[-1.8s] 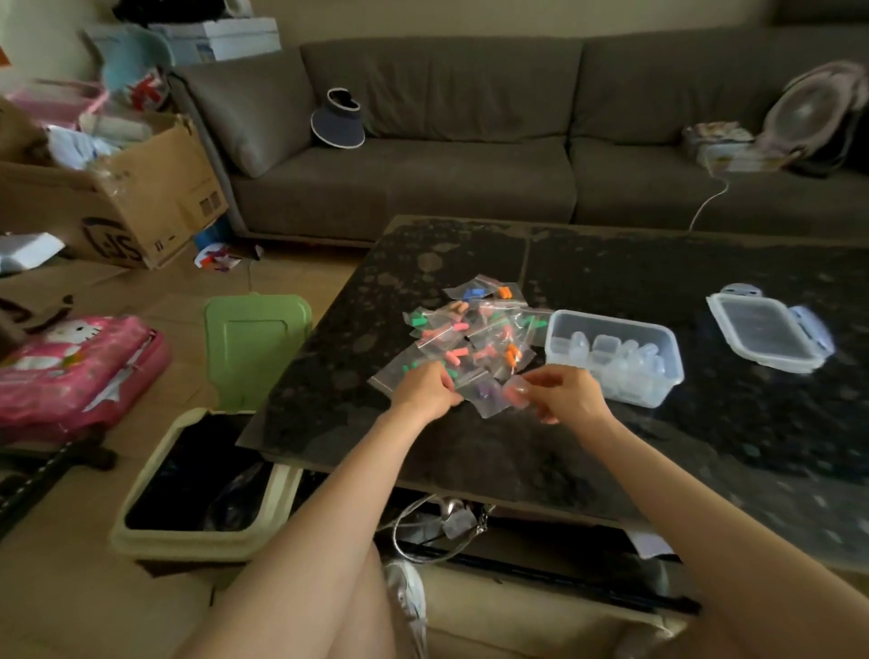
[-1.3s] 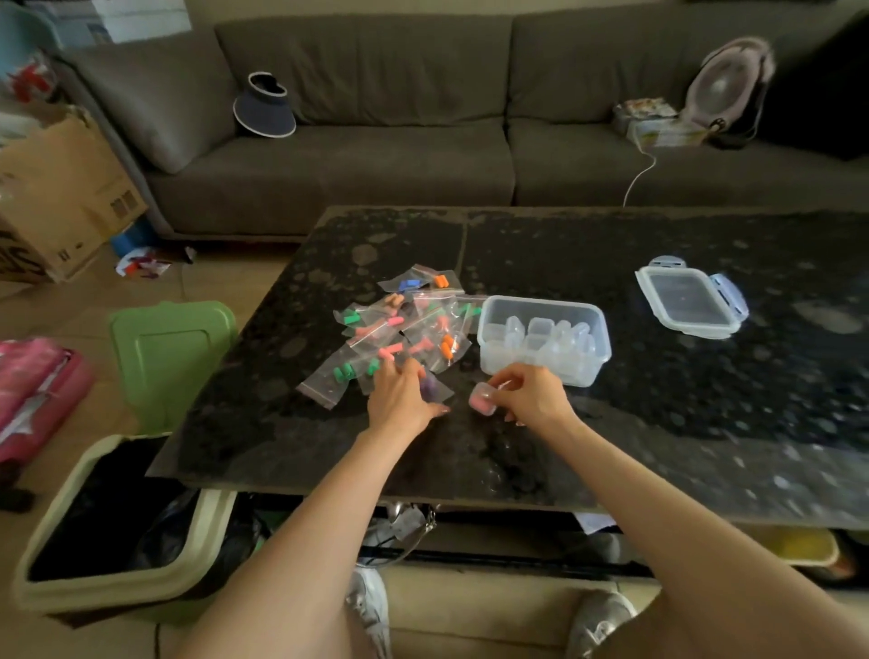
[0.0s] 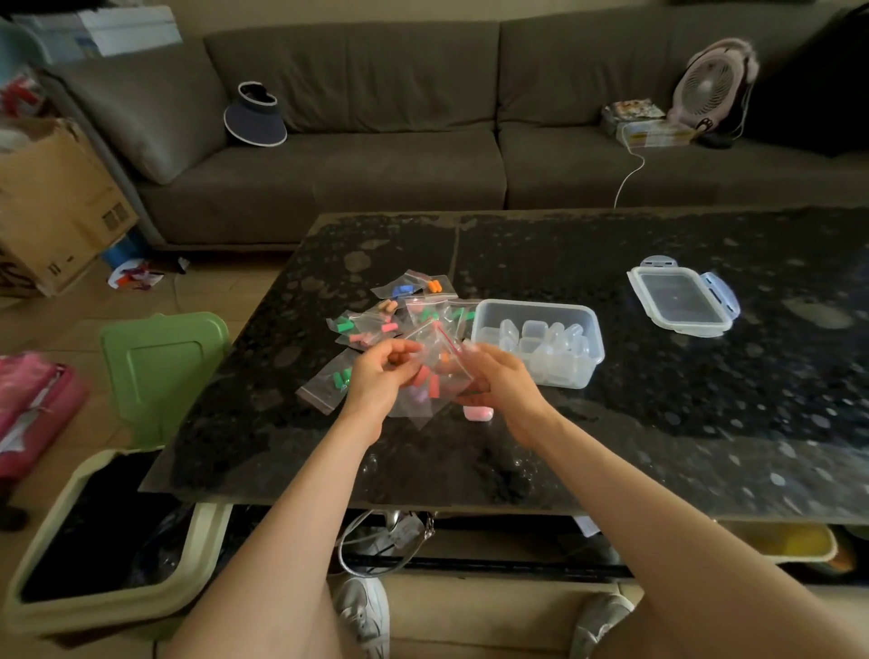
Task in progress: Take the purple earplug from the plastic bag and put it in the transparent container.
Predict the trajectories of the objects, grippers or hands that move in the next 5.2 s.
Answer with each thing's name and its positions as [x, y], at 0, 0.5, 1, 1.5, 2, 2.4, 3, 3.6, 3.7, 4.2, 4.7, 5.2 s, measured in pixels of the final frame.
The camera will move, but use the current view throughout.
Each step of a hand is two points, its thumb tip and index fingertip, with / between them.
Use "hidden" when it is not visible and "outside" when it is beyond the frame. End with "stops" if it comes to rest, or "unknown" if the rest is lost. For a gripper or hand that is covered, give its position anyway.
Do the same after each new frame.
clear zip bag for pink earplugs: [430, 374] [434, 410] [442, 427] [416, 418] [414, 398] [425, 382] [428, 364] stops
pink foam earplug: [433, 387] [447, 414] [449, 420] [415, 429] [419, 418] [430, 394] [413, 371] [408, 375] [406, 375] [431, 374] [445, 380] [451, 384]
pink foam earplug: [421, 376] [430, 411] [435, 426] [407, 424] [403, 414] [408, 403] [419, 357] [417, 360] [414, 359] [418, 374] [422, 365] [420, 366]
left hand: [419, 358]/[420, 346] [451, 376]/[457, 374] [454, 384]/[433, 395] [457, 371]/[423, 388] [430, 357]/[421, 377] [436, 354]/[429, 360] [407, 344]/[403, 351] [401, 342]/[398, 354] [396, 343]/[395, 353] [413, 352]/[405, 351] [417, 351]/[405, 338] [415, 355]/[404, 363]
right hand: [464, 344]/[447, 352] [462, 383]/[459, 381] [450, 390]/[447, 374] [441, 393]/[453, 391] [442, 386]/[451, 393] [464, 365]/[472, 373] [467, 376]/[468, 386] [467, 376]/[484, 379] [464, 376]/[483, 379] [462, 378]/[465, 373] [465, 377]/[456, 373] [463, 382]/[468, 367]

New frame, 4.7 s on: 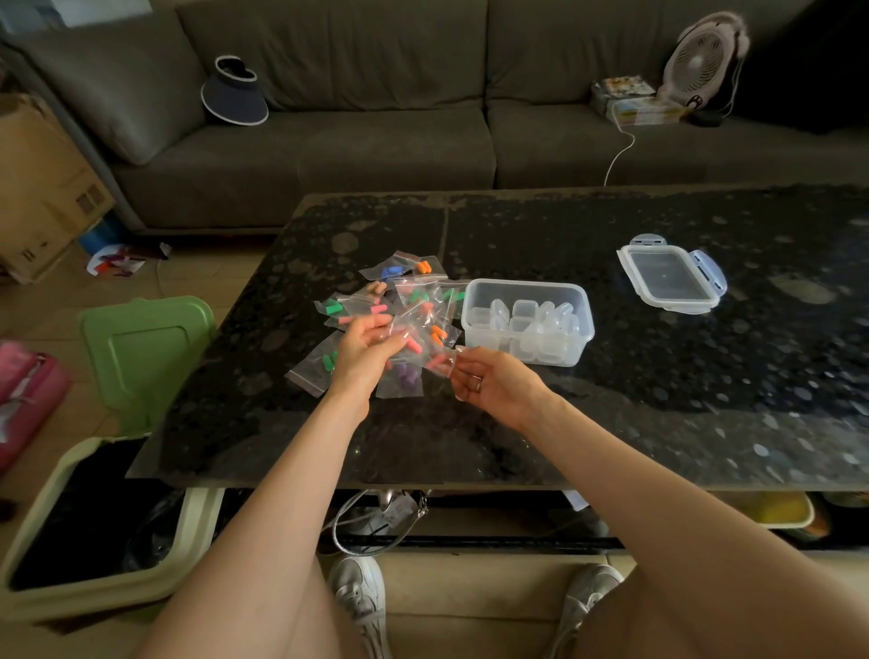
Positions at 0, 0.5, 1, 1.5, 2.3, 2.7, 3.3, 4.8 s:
clear zip bag for pink earplugs: [422, 345] [418, 348] [411, 358] [421, 355] [417, 347] [401, 340] hidden [361, 360]
pink foam earplug: [413, 345] [411, 347] [415, 365] [427, 369] [429, 373] [444, 357] [453, 364] [438, 344]
left hand: [407, 331]/[395, 319] [405, 336]/[395, 344] [396, 336]/[391, 337] [432, 355]/[409, 330] [423, 351]/[420, 348] [394, 338]/[390, 339] [418, 357]/[428, 343] [442, 347]/[441, 336]
right hand: [456, 356]/[447, 353] [454, 362]/[459, 347] [463, 366]/[462, 351] [448, 370]/[454, 351] [439, 371]/[441, 347] [436, 354]/[453, 337] [448, 364]/[459, 343] [485, 320]/[512, 306]

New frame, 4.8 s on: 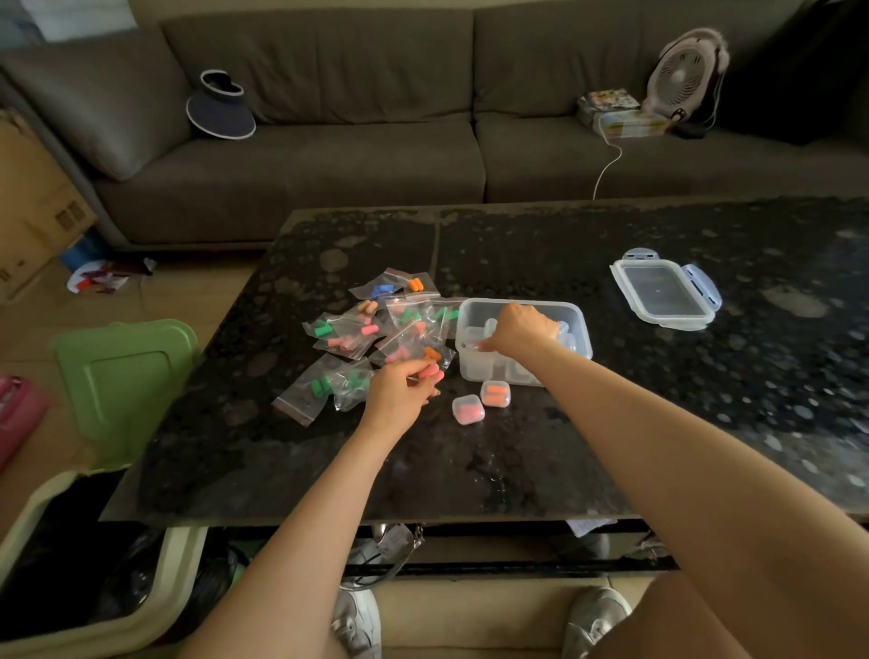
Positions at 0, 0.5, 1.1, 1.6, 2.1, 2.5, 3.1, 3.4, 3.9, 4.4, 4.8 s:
pink foam earplug: [428, 372] [430, 406] [430, 406] [430, 406] [430, 406] [430, 406] [430, 406] [430, 406] [430, 406] [430, 407] [447, 444]
pink foam earplug: [432, 368] [429, 399] [429, 399] [429, 399] [429, 399] [429, 399] [429, 399] [429, 399] [429, 399] [430, 402] [541, 479]
small clear earplug case: hidden [477, 325] [453, 366] [448, 378] [441, 385] [442, 386] [440, 395] [441, 400] [456, 397] [468, 385] [473, 393]
left hand: [437, 371]/[436, 359] [435, 401]/[434, 382] [469, 379]/[456, 354] [448, 396]/[460, 372] [442, 373]/[450, 368] [451, 388]/[451, 373] [449, 383]/[454, 392] [439, 390]/[452, 400] [424, 378]/[413, 367] [440, 403]/[432, 384] [420, 393]/[425, 382]
right hand: [479, 341]/[508, 326] [479, 322]/[477, 310] [462, 376]/[450, 373] [438, 379]/[444, 390] [427, 394]/[438, 362] [421, 405]/[428, 366] [434, 411]/[436, 382] [437, 417]/[434, 383] [462, 394]/[456, 396] [473, 376]/[472, 376] [460, 388]/[466, 391]

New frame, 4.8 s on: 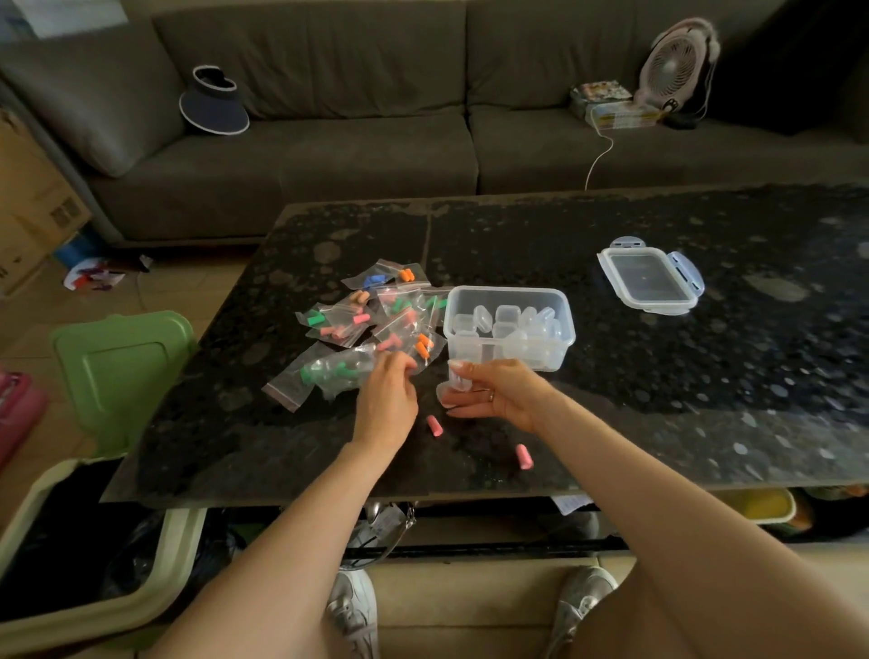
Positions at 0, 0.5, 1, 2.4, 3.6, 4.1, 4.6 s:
pink foam earplug: [434, 425] [464, 422] hidden [508, 338] [403, 347] [407, 354] [412, 361]
pink foam earplug: [524, 457] [524, 457] hidden [522, 349] [414, 339] [434, 354] [432, 360]
small clear earplug case: [459, 376] [479, 375] [603, 351] [557, 351] [442, 376] [437, 358] [436, 362]
left hand: [408, 377]/[413, 367] [465, 416]/[459, 404] [596, 379]/[584, 369] [530, 342]/[529, 341] [428, 350]/[420, 349] [426, 354]/[413, 351] [431, 360]/[427, 347]
right hand: [446, 371]/[452, 375] [467, 362]/[479, 352] [593, 333]/[594, 339] [559, 338]/[547, 345] [442, 360]/[447, 369] [434, 342]/[425, 355] [432, 351]/[425, 361]

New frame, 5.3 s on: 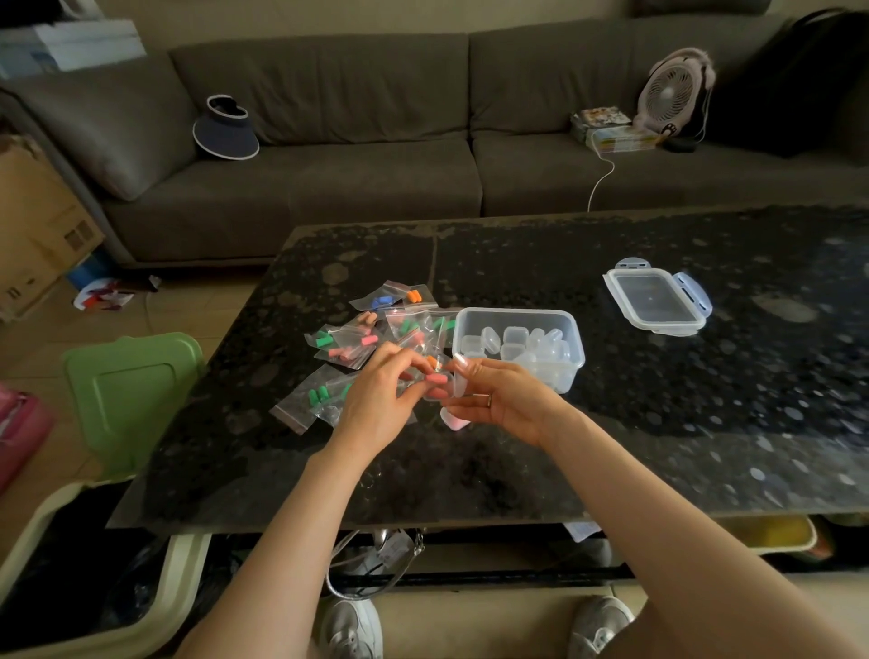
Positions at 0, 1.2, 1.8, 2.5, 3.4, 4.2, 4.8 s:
clear zip bag for pink earplugs: [334, 404] [375, 395] [238, 360] hidden hidden hidden hidden
small clear earplug case: [449, 386] [441, 383] [406, 399] [367, 413] [423, 391] hidden hidden
clear zip bag for purple earplugs: [391, 409] [391, 409] [391, 409] hidden [389, 380] [439, 378] [447, 404]
left hand: [439, 382]/[431, 370] [383, 411]/[352, 373] [230, 361]/[204, 345] [194, 425]/[185, 421] [393, 372]/[394, 372] [459, 391]/[435, 386] [439, 407]/[442, 411]
right hand: [450, 360]/[439, 372] [435, 377]/[438, 385] [399, 397]/[397, 394] [363, 412]/[363, 408] [441, 379]/[443, 370] [440, 379]/[450, 395] [439, 387]/[446, 399]

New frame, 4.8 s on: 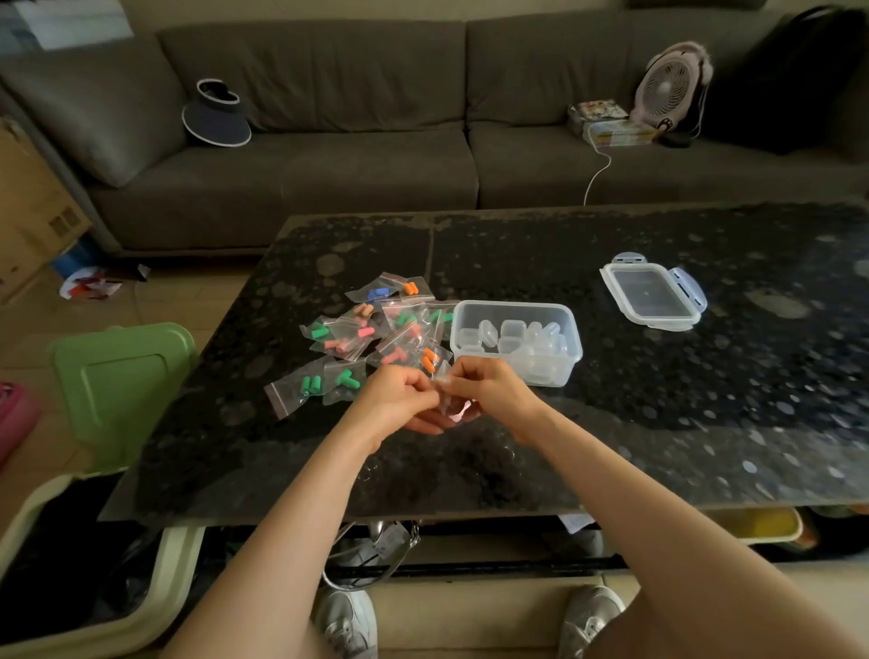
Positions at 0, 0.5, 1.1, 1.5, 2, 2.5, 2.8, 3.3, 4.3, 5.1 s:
clear zip bag for purple earplugs: [445, 397] [437, 380] [436, 384] [433, 389] [413, 381] [383, 389] [383, 394] [365, 378] [332, 390] [332, 390]
purple foam earplug: hidden hidden [426, 385] [418, 390] [403, 378] [379, 386] [385, 406] [380, 422] [388, 425] [438, 377]
purple foam earplug: hidden hidden [434, 392] [429, 394] [415, 385] [393, 396] [396, 410] [402, 419] [413, 415] [446, 373]
left hand: [437, 399]/[440, 403] [432, 371]/[419, 375] [465, 401]/[438, 350] [454, 399]/[434, 352] [427, 437]/[406, 365] [422, 412]/[412, 394] [426, 427]/[398, 396] [402, 386]/[384, 382] [396, 412]/[386, 397] [449, 380]/[448, 375]
right hand: [438, 379]/[445, 392] [433, 378]/[447, 376] [444, 383]/[441, 380] [442, 365]/[440, 377] [436, 387]/[435, 392] [420, 401]/[412, 405] [417, 406]/[410, 407] [424, 426]/[415, 409] [412, 418]/[412, 411] [519, 336]/[538, 331]

